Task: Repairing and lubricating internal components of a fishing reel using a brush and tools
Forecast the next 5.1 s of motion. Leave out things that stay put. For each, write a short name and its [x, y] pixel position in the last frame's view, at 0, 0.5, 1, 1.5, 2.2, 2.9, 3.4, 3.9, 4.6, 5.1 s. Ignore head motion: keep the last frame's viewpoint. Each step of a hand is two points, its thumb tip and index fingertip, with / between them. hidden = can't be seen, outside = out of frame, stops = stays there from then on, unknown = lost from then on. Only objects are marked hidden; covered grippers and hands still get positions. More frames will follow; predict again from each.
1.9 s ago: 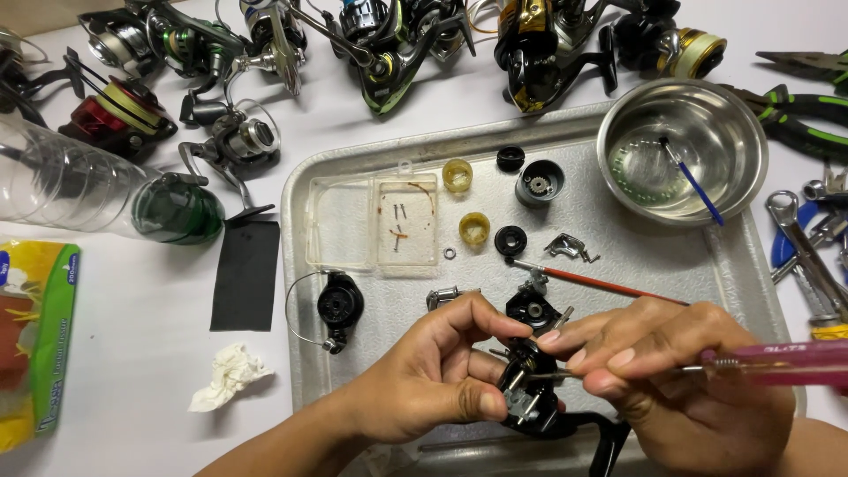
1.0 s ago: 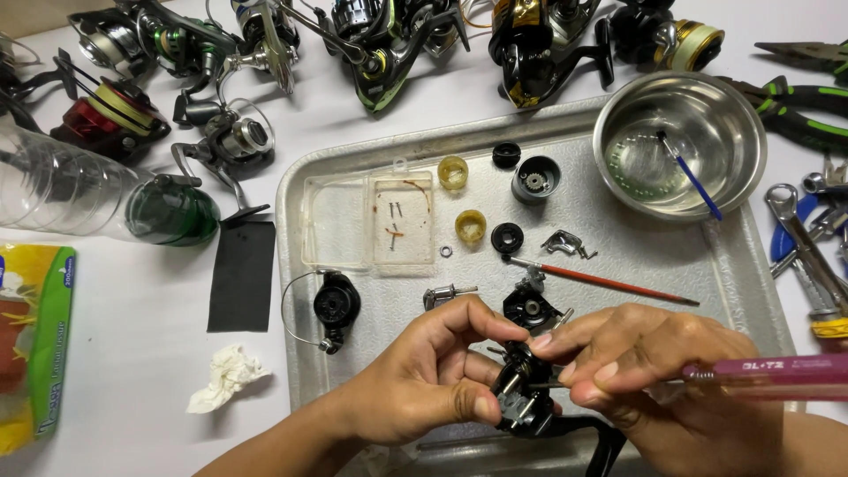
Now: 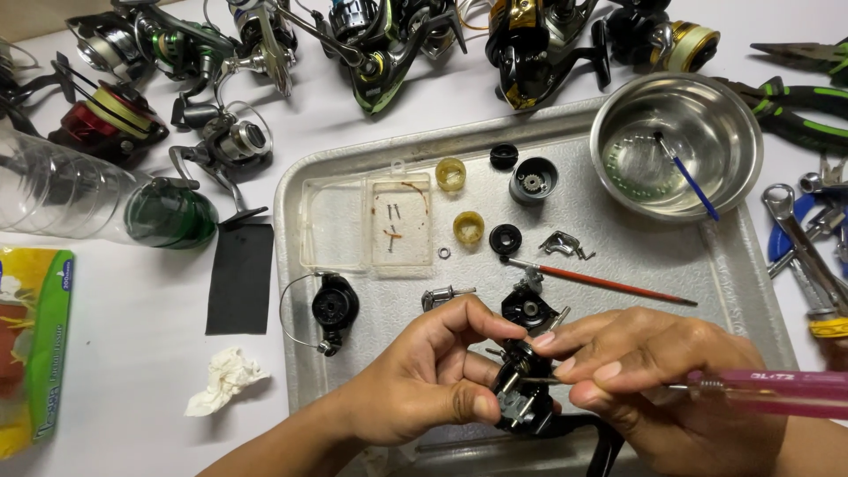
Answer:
black fishing reel body: [527, 395] [528, 395] [528, 396] [522, 375] [502, 335] [503, 351] [494, 352] [498, 349] [502, 354] [505, 359]
pink-handled screwdriver: [692, 386] [681, 395] [678, 401] [704, 374] [711, 368] [660, 422] [643, 453] [643, 464] [645, 452] [654, 458]
left hand: [494, 408]/[512, 342] [494, 407]/[511, 340] [494, 408]/[514, 340] [490, 383]/[514, 317] [457, 328]/[492, 274] [470, 337]/[508, 291] [467, 333]/[507, 296] [464, 328]/[491, 299] [465, 333]/[492, 306] [470, 337]/[495, 313]
right hand: [585, 401]/[600, 378] [579, 407]/[599, 386] [577, 413]/[592, 394] [586, 391]/[612, 368] [587, 369]/[626, 363] [567, 407]/[587, 406] [557, 423]/[570, 418] [552, 418]/[563, 427] [554, 417]/[576, 420] [555, 420]/[573, 419]

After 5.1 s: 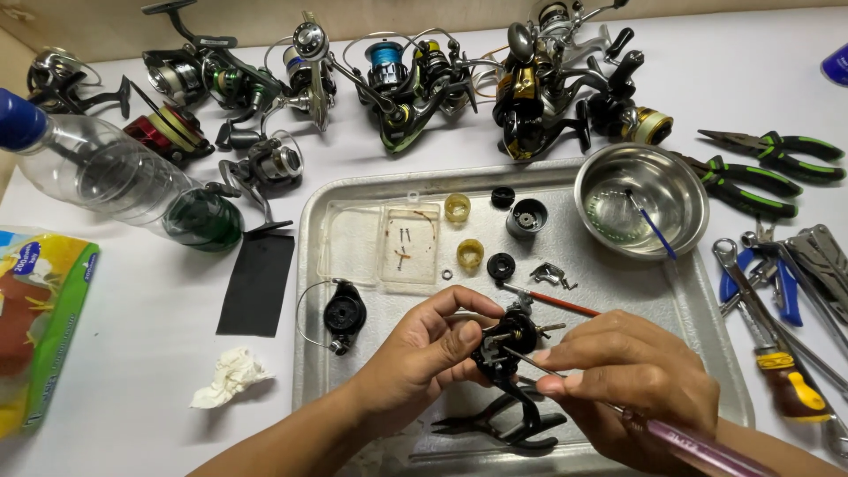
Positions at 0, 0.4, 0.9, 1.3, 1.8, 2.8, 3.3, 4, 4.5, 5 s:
black fishing reel body: [505, 352] [507, 358] [506, 363] [509, 366] [505, 358] [490, 346] [505, 344] [491, 341] [478, 335] [481, 331]
pink-handled screwdriver: [625, 413] [645, 372] [638, 365] [639, 365] [769, 291] [595, 362] [584, 356] stops
red-handled paintbrush: [586, 313] [586, 313] [586, 313] [586, 313] [586, 313] [586, 313] [586, 313] [580, 302] [574, 299] [652, 275]
left hand: [477, 329]/[496, 317] [477, 337]/[500, 320] [478, 343]/[499, 328] [483, 349]/[500, 330] [478, 340]/[492, 318] [461, 319]/[479, 302] [479, 339]/[486, 297] [469, 326]/[485, 289] [450, 322]/[475, 290] [454, 323]/[459, 292]
right hand: [548, 388]/[564, 382] [586, 391]/[610, 381] [570, 391]/[598, 383] [564, 393]/[599, 388] [726, 311]/[754, 286] [598, 383]/[603, 370] [594, 372]/[601, 363] [564, 309]/[584, 303] [579, 310]/[580, 297] [679, 296]/[635, 295]

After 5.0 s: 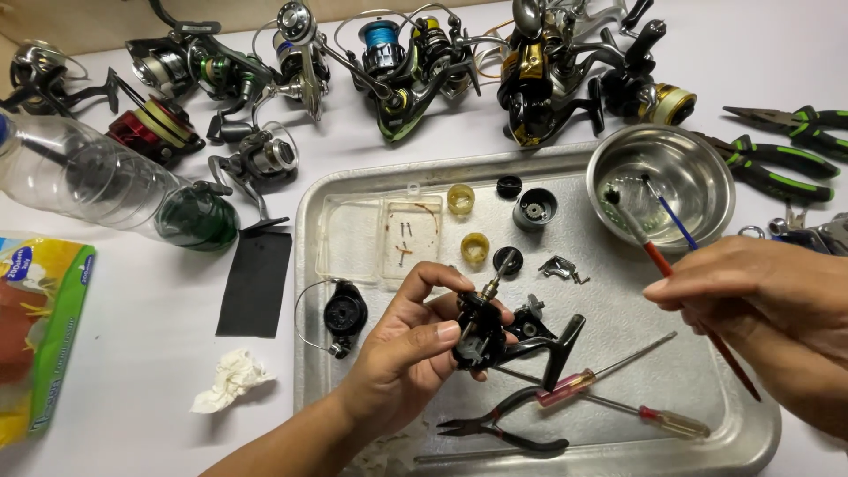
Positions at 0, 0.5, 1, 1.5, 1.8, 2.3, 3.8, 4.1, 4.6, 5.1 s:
black fishing reel body: [485, 338] [503, 354] [503, 354] [513, 366] [511, 368] [513, 371] [519, 377] [514, 367] stops
red-handled paintbrush: [678, 289] [659, 312] [697, 330] [684, 378] [674, 335] [675, 376] [671, 409] [691, 381] [643, 404] [642, 405]
left hand: [455, 331]/[462, 295] [483, 342]/[471, 320] [483, 343]/[472, 321] [489, 345]/[479, 327] [490, 350]/[478, 328] [493, 353]/[483, 331] [493, 358]/[484, 334] [491, 337]/[481, 331] [493, 337]/[484, 336] [493, 340]/[482, 339]
right hand: [705, 301]/[654, 299] [642, 324]/[642, 300] [746, 351]/[733, 321] [670, 382]/[653, 364] [657, 345]/[654, 337] [638, 380]/[629, 366] [637, 416]/[650, 419] [677, 390]/[665, 369] [605, 407]/[609, 392] [613, 417]/[622, 393]

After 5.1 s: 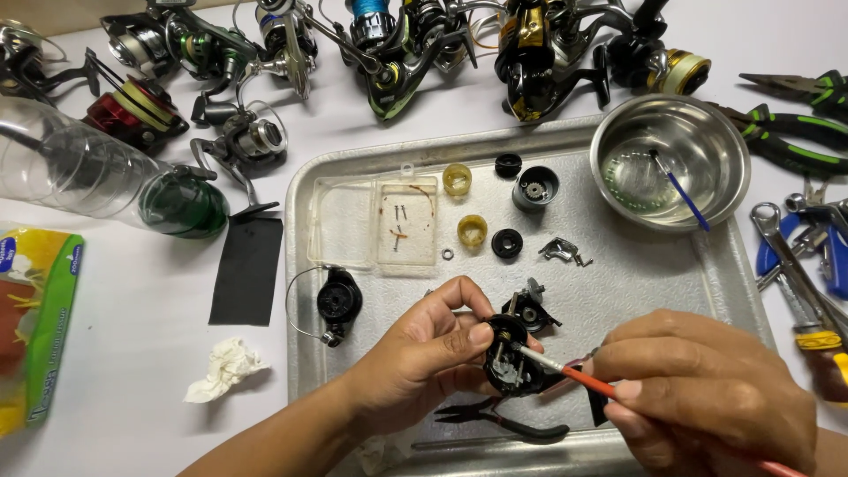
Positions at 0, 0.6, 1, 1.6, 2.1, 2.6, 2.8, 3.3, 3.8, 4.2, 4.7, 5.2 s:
black fishing reel body: [511, 363] [517, 373] [517, 373] [517, 387] [525, 396] [530, 397] [534, 385] [527, 362] [535, 368] [501, 332] [400, 240] [392, 241]
red-handled paintbrush: [649, 407] [658, 414] [668, 418] [684, 421] [732, 418] [775, 366] [801, 328] [723, 293] [728, 292] [779, 267] [711, 210] [527, 162]
left hand: [490, 330]/[479, 329] [491, 337]/[490, 328] [493, 338]/[490, 330] [500, 351]/[508, 335] [504, 359]/[517, 345] [506, 365]/[524, 344] [509, 364]/[525, 329] [492, 360]/[500, 306] [496, 357]/[496, 324] [458, 328]/[456, 287] [368, 271]/[343, 254] [363, 267]/[336, 258]
right hand: [617, 414]/[627, 390] [610, 412]/[612, 397] [611, 419]/[620, 396] [635, 422]/[650, 405] [755, 435]/[746, 411] [811, 373]/[799, 346] outside/[821, 320] [617, 326]/[661, 299] [621, 327]/[668, 301] [733, 253]/[695, 241] [641, 206]/[639, 188] [486, 174]/[486, 165]

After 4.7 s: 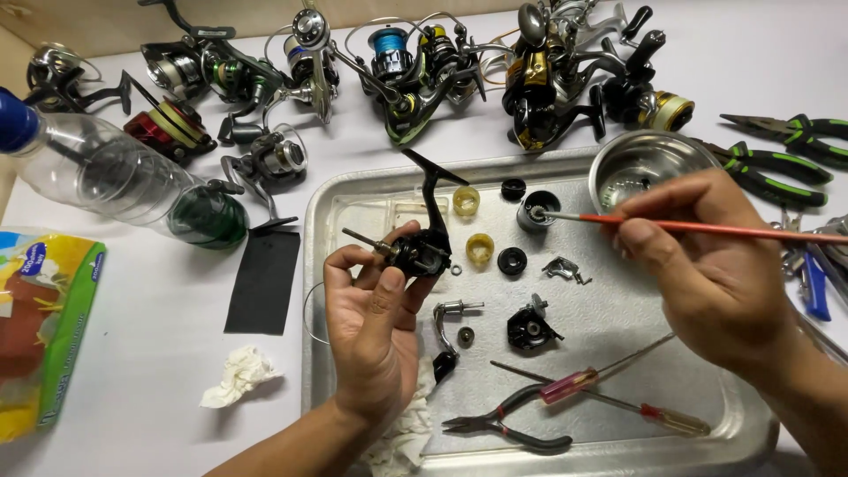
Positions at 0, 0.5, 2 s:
black fishing reel body: [423, 249] [415, 249] [474, 283]
red-handled paintbrush: [696, 228] [535, 184] [696, 236]
left hand: [395, 276]/[369, 261] [389, 272]/[364, 264] [440, 279]/[422, 274]
right hand: [636, 224]/[633, 208] [498, 193]/[497, 186] [716, 234]/[722, 220]

